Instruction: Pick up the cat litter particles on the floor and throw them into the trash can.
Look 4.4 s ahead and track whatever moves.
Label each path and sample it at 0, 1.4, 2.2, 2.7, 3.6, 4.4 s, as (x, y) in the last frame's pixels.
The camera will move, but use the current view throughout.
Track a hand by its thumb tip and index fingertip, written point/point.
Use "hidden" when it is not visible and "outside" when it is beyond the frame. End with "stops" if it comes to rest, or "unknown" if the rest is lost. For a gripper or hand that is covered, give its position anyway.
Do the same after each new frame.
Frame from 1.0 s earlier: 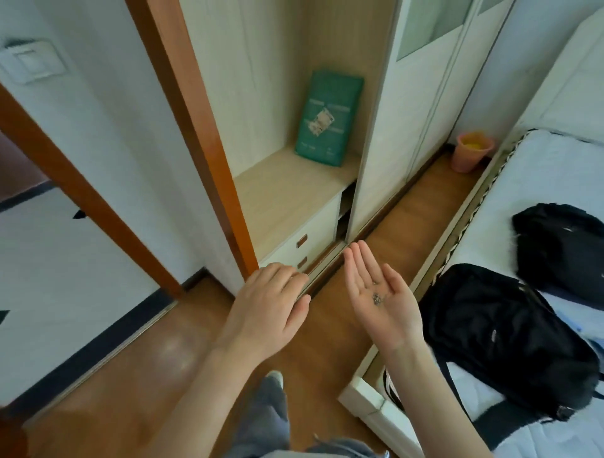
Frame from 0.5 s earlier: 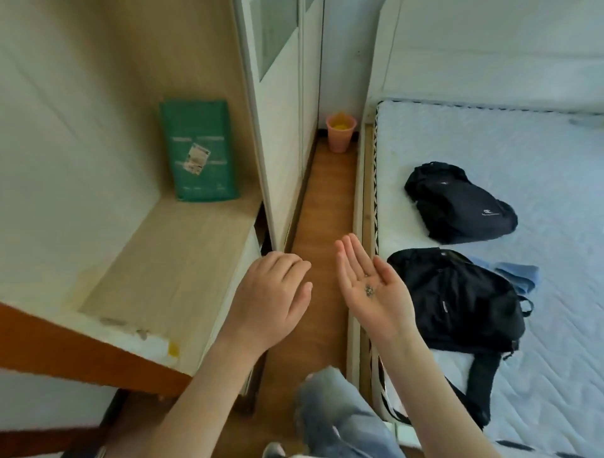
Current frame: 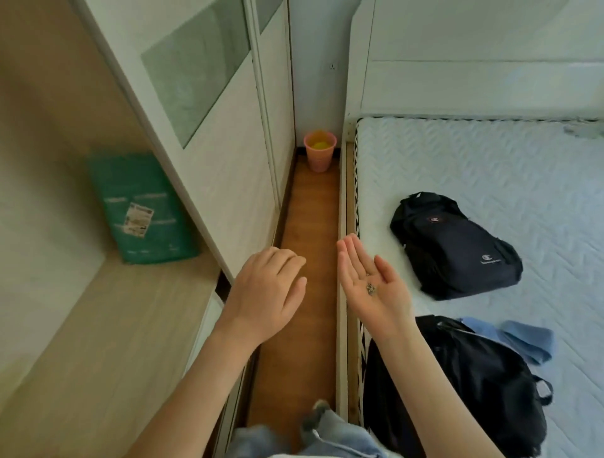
small gray cat litter particles: (371, 289) (336, 83) (330, 57) (329, 92) hidden hidden
left hand: (303, 275)/(302, 263) (309, 79)/(310, 79) (307, 57)/(307, 59) (309, 86)/(307, 89) (318, 141)/(318, 144) (316, 138)/(316, 141)
right hand: (370, 258)/(344, 244) (335, 74)/(327, 71) (329, 51)/(324, 50) (330, 91)/(324, 86) (322, 142)/(316, 146) (322, 136)/(315, 142)

